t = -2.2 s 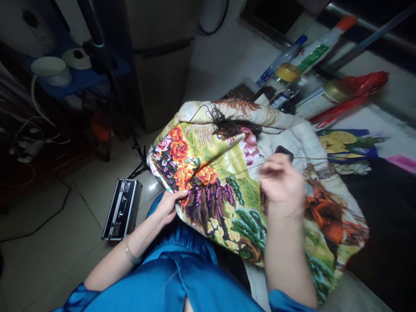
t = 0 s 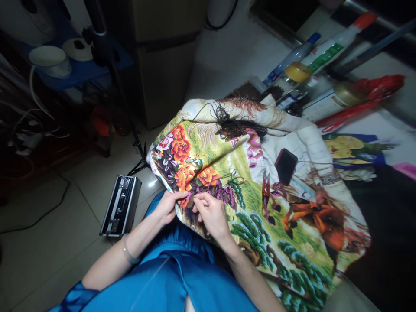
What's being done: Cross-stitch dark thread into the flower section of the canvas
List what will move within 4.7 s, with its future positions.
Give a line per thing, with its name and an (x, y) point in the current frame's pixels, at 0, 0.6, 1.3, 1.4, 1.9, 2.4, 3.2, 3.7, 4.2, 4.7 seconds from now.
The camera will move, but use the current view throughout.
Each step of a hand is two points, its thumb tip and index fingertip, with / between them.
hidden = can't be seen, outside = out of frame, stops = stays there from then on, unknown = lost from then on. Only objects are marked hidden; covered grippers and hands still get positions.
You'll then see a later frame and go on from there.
right hand: (195, 197)/(192, 202) (194, 198)/(190, 202) (185, 196)/(185, 199) stops

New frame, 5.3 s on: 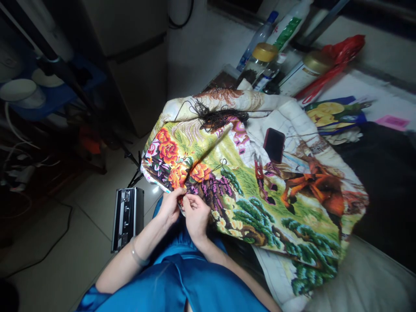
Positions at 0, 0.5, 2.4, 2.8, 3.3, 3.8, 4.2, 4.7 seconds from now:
needle with dark thread: (183, 195) (184, 196) hidden (191, 190) (239, 154) (241, 161) (194, 194) (191, 195)
left hand: (186, 191)/(182, 189) (187, 191)/(183, 188) (187, 191)/(183, 180) stops

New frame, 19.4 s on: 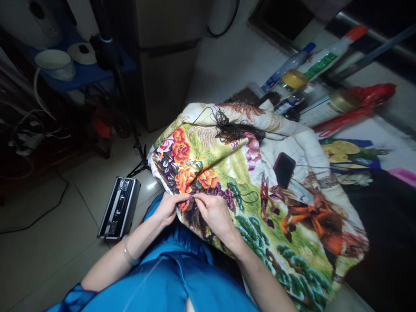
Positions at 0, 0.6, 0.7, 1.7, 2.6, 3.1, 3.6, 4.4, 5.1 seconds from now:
needle with dark thread: (193, 197) (192, 198) (193, 197) (192, 198) hidden hidden (234, 191) (191, 197) (186, 199)

